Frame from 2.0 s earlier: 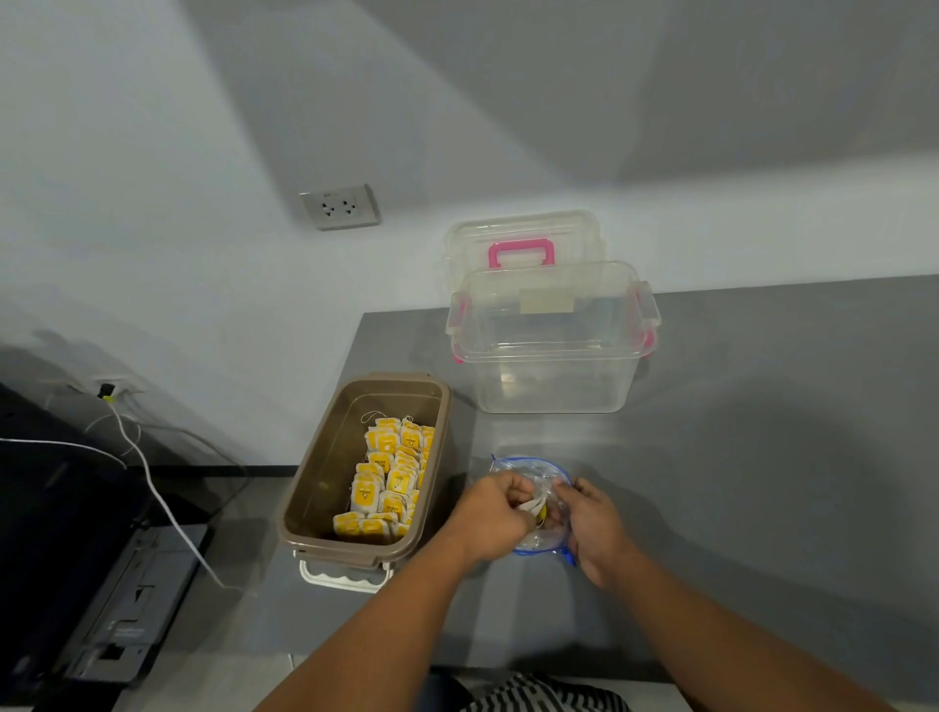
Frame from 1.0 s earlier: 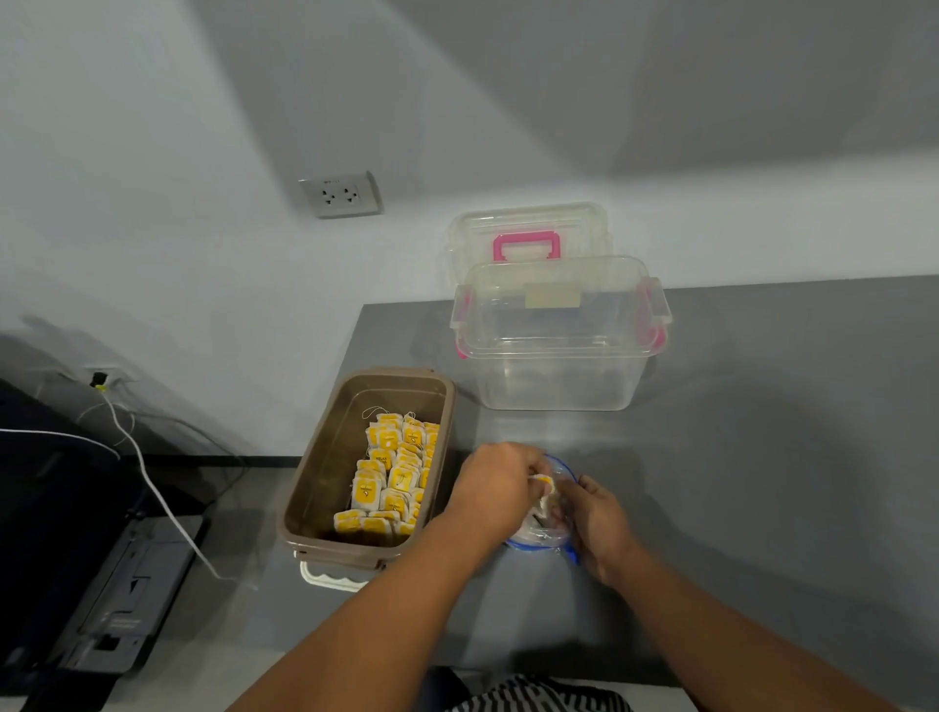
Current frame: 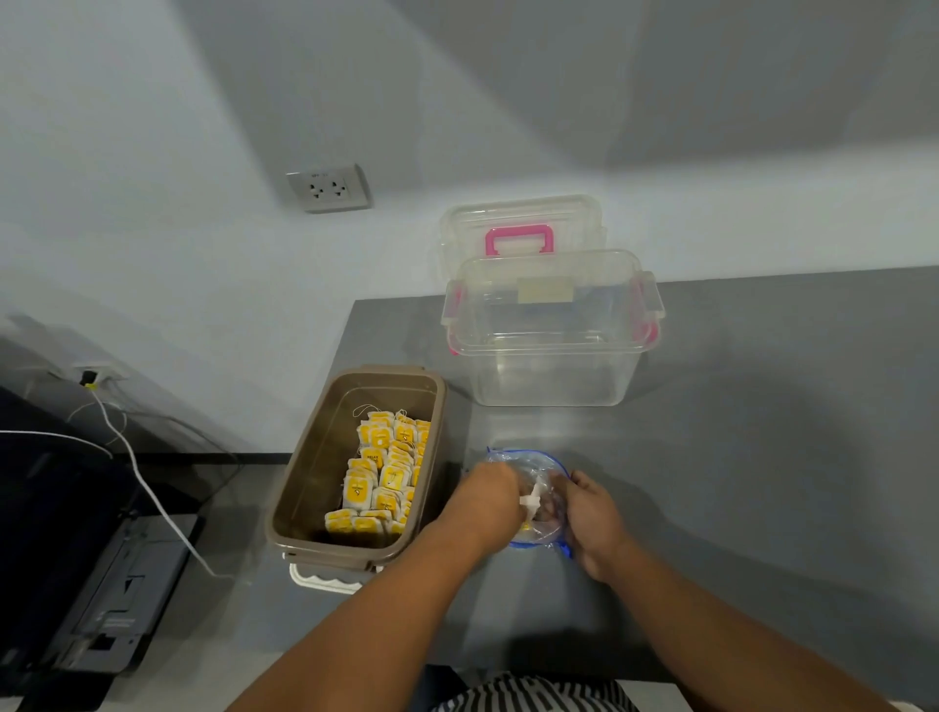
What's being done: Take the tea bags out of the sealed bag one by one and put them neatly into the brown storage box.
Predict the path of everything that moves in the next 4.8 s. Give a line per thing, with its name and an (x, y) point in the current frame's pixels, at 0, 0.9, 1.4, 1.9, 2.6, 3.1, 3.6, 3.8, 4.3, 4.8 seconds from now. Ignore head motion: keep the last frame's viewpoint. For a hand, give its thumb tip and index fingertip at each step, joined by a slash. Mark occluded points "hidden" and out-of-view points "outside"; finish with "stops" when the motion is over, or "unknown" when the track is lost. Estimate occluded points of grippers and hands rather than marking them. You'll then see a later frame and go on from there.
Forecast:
clear zip bag with blue seal: (534, 499) (514, 496) (511, 483) (511, 484) (513, 484) (512, 486) (530, 500) (534, 502) stops
white tea bag with yellow tag: (530, 502) (459, 372) (377, 414) (399, 425) hidden hidden hidden hidden hidden hidden
white tea bag with yellow tag: hidden (516, 481) (516, 481) (516, 481) (516, 481) (516, 481) (529, 493) (529, 491) (545, 495) (526, 482)
left hand: (525, 501)/(523, 497) (469, 379)/(465, 371) (366, 409)/(372, 401) (367, 429)/(377, 428) (369, 436)/(378, 427) (448, 390)/(457, 387) (509, 493)/(519, 484) (523, 499)/(526, 485) (559, 506)/(551, 499) (526, 481)/(530, 483)
right hand: (547, 481)/(541, 488) (547, 479)/(538, 485) (543, 464)/(534, 471) (541, 463)/(536, 474) (543, 464)/(534, 476) (529, 469)/(534, 481) (548, 490)/(546, 492) (553, 489)/(546, 487) (554, 495)/(549, 485) (553, 499)/(554, 491)

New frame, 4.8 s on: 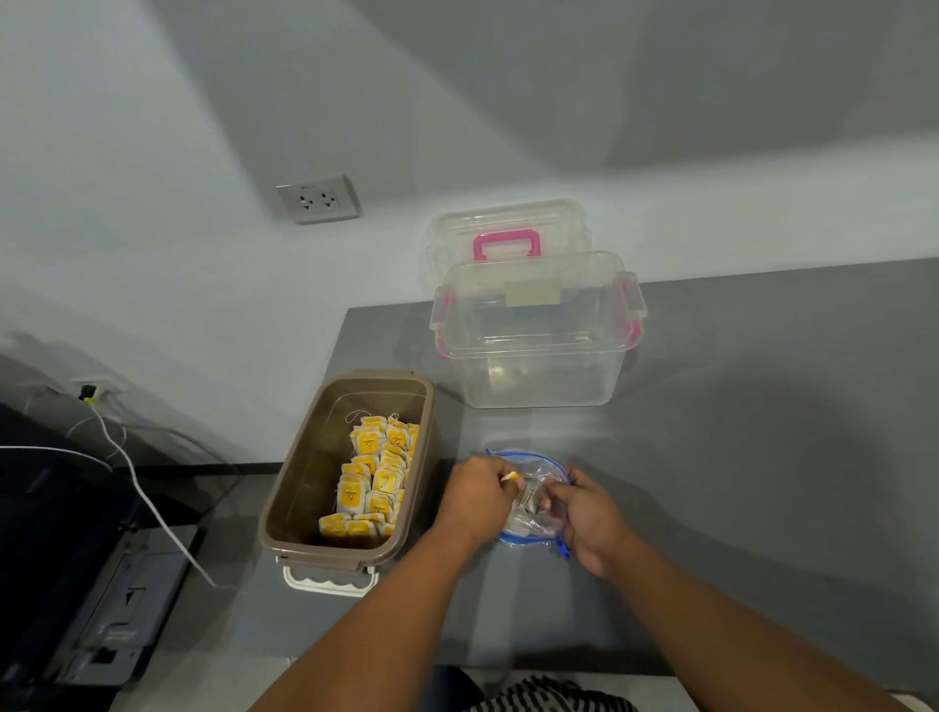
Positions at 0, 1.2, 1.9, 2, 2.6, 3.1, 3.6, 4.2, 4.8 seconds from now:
clear zip bag with blue seal: (531, 501) (535, 502) (511, 491) (503, 483) (500, 483) (503, 483) (503, 482) (491, 483) (523, 494)
white tea bag with yellow tag: (516, 482) (526, 484) (494, 428) (463, 406) (373, 492) hidden hidden hidden hidden
left hand: (516, 481)/(520, 483) (512, 472)/(526, 467) (483, 423)/(484, 415) (448, 404)/(447, 401) (360, 493)/(368, 476) (383, 526)/(379, 512) (380, 526)/(378, 509) (428, 427)/(426, 427) (512, 492)/(500, 484)
right hand: (544, 498)/(544, 490) (543, 492)/(542, 484) (540, 488)/(539, 487) (534, 483)/(533, 483) (528, 479)/(525, 480) (528, 477)/(524, 472) (528, 479)/(526, 481) (521, 477)/(520, 481) (535, 485)/(535, 476)

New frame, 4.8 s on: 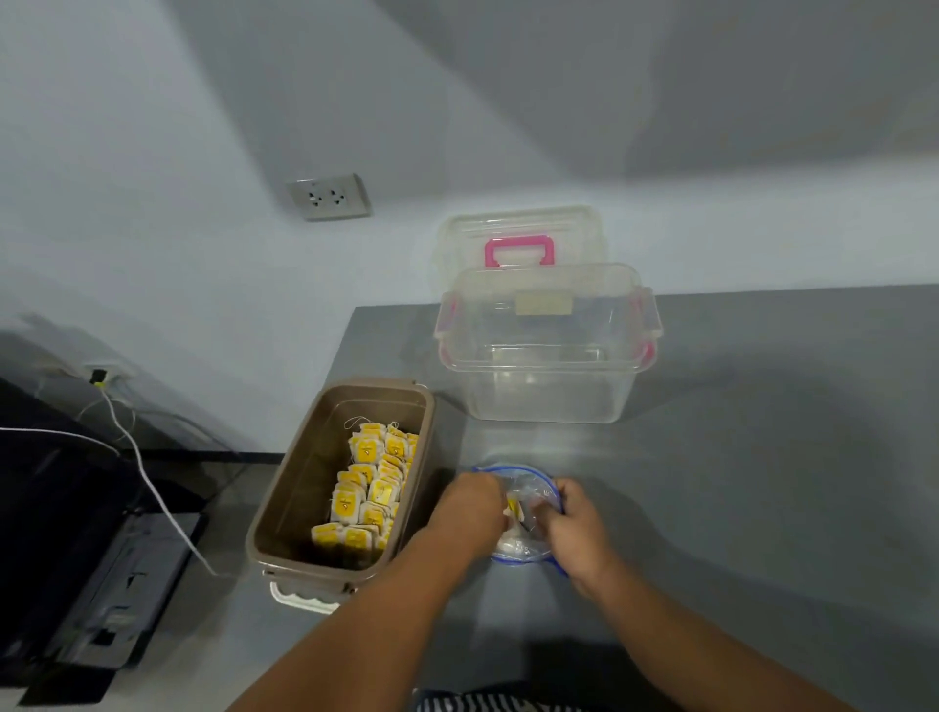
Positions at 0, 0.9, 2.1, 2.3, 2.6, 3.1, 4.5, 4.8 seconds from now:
clear zip bag with blue seal: (522, 514) (524, 514) (493, 495) (492, 496) (496, 498) (498, 497) (511, 507) (511, 509)
white tea bag with yellow tag: (515, 509) (512, 513) (474, 410) (410, 419) (353, 490) (349, 541) hidden hidden
left hand: (510, 513)/(499, 502) (508, 502)/(508, 485) (462, 406)/(469, 400) (404, 415)/(406, 403) (353, 485)/(362, 472) (349, 540)/(362, 536) (498, 510)/(498, 501) (491, 488)/(505, 490)
right hand: (535, 505)/(536, 495) (540, 512)/(535, 498) (526, 499)/(523, 500) (526, 491)/(521, 493) (526, 488)/(524, 496) (518, 476)/(521, 486) (529, 497)/(524, 490) (532, 492)/(529, 491)

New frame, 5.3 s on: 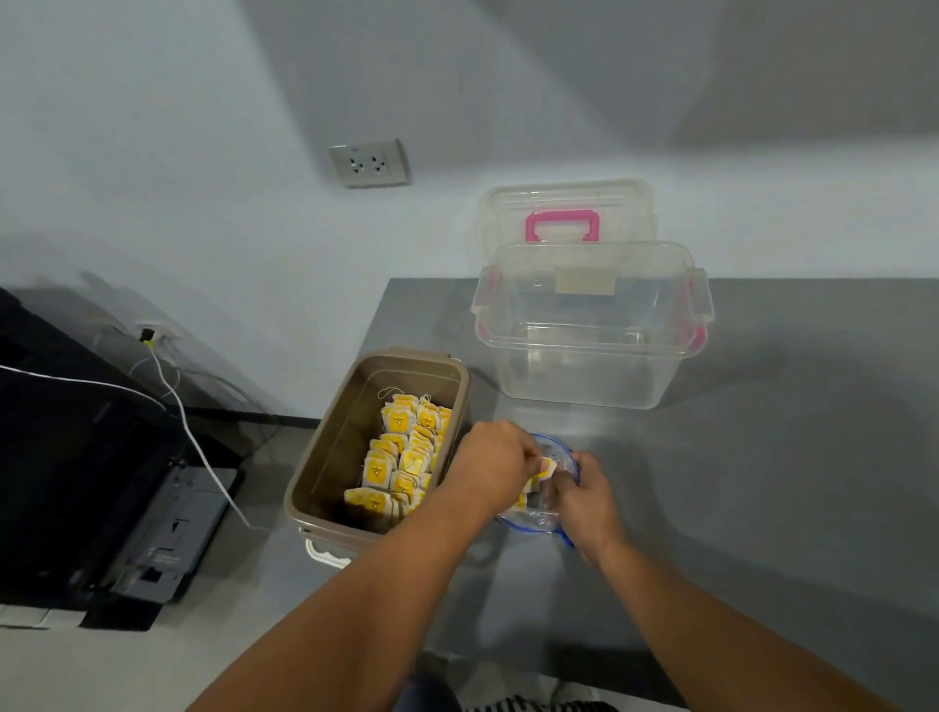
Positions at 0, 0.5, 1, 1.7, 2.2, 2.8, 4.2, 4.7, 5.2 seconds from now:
clear zip bag with blue seal: (543, 487) (514, 463) (519, 465) (520, 467) (515, 470) (550, 483) (557, 482) (531, 474) (520, 464)
white tea bag with yellow tag: (541, 470) (431, 381) (394, 411) hidden hidden hidden hidden hidden hidden
white tea bag with yellow tag: hidden (503, 481) (503, 481) (503, 481) (503, 481) (534, 495) (546, 475) (521, 429) (384, 451)
left hand: (549, 460)/(538, 461) (436, 373)/(436, 371) (386, 399)/(386, 404) (398, 413)/(396, 416) (414, 380)/(419, 380) (516, 486)/(525, 485) (536, 478)/(544, 472) (506, 428)/(516, 424) (369, 440)/(374, 434)
right hand: (559, 476)/(555, 471) (543, 461)/(544, 467) (548, 458)/(544, 467) (550, 460)/(547, 469) (546, 461)/(545, 472) (573, 474)/(568, 480) (573, 462)/(563, 463) (559, 448)/(556, 456) (548, 455)/(544, 458)

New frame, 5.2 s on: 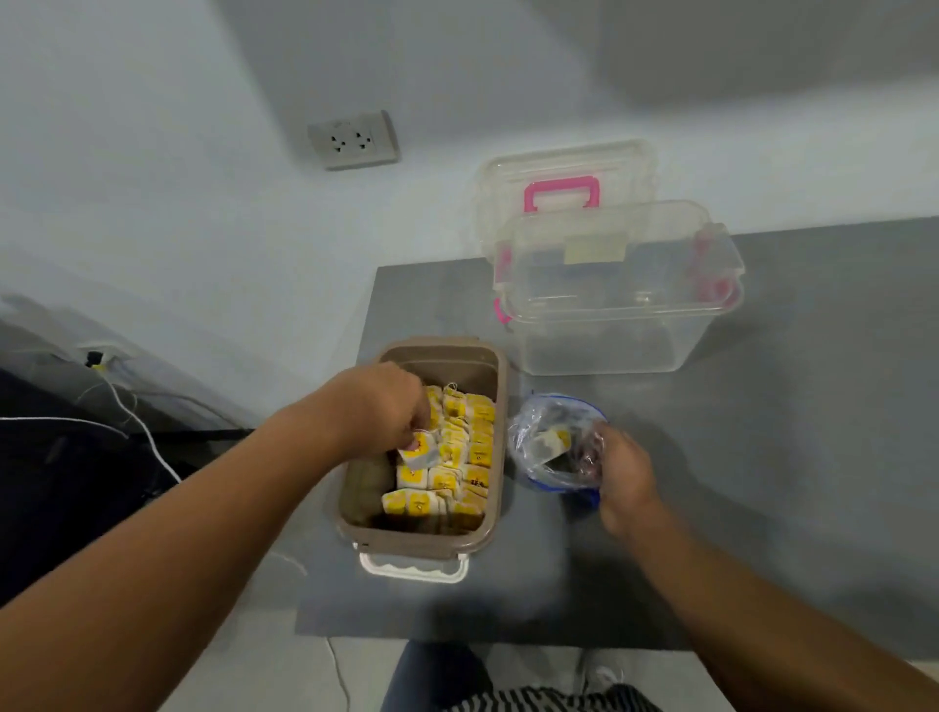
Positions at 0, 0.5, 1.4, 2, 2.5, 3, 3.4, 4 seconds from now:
clear zip bag with blue seal: (558, 442) (560, 444) (558, 446) (589, 468) (597, 471) (601, 468) (606, 467) (559, 451)
white tea bag with yellow tag: (553, 443) (553, 443) (553, 443) (553, 443) (571, 460) (569, 450) (577, 458) (487, 368)
left hand: (412, 437)/(414, 431) (398, 444)/(396, 446) (405, 466)/(412, 459) (593, 442)/(602, 443) (593, 485)/(576, 466) (580, 453)/(586, 461) (596, 466)/(602, 445) (491, 361)/(497, 355)
right hand: (587, 429)/(581, 432) (592, 430)/(582, 436) (590, 434)/(584, 438) (609, 435)/(617, 458) (620, 444)/(615, 465) (623, 443)/(620, 463) (622, 443)/(616, 462) (595, 429)/(597, 449)

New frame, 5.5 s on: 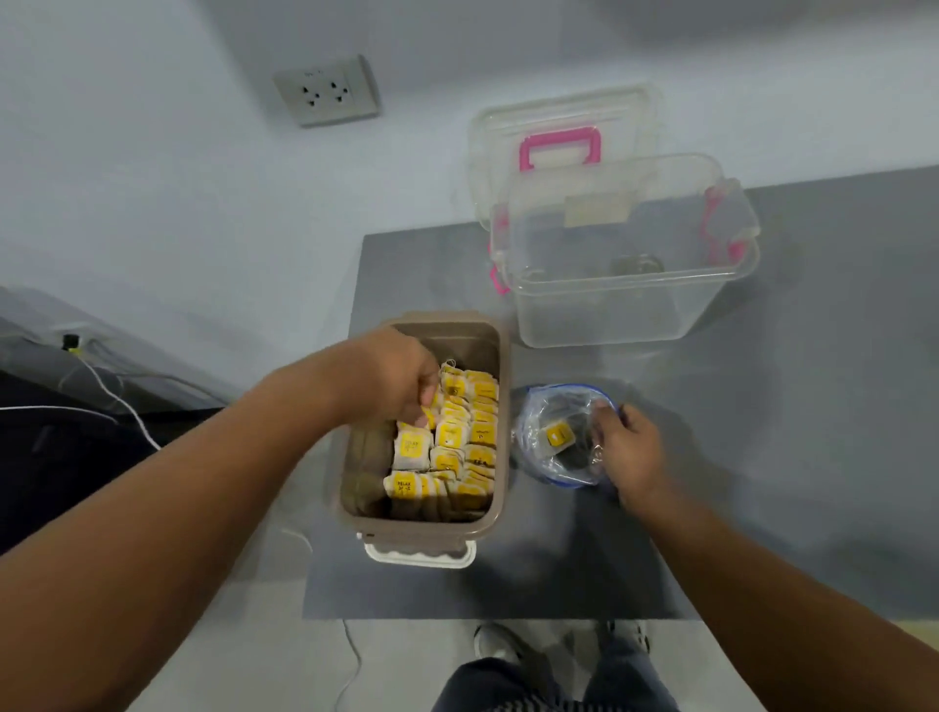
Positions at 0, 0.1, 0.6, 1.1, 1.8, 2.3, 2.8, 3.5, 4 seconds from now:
clear zip bag with blue seal: (563, 435) (564, 437) (608, 435) (602, 442) (607, 435) (563, 430) stops
white tea bag with yellow tag: (559, 436) (559, 436) (601, 435) (596, 446) (611, 417) (484, 336) (474, 411) (478, 440) (479, 440)
left hand: (422, 419)/(423, 404) (456, 385)/(453, 372) (604, 432)/(606, 430) (610, 455)/(595, 434) (612, 410)/(612, 410) (480, 330)/(482, 318) (468, 410)/(469, 400) (473, 438)/(474, 430) (480, 443)/(484, 432)
right hand: (597, 402)/(596, 426) (596, 404)/(596, 430) (623, 401)/(621, 425) (615, 409)/(613, 425) (617, 404)/(614, 426) (600, 406)/(592, 422) (603, 401)/(602, 428) stops

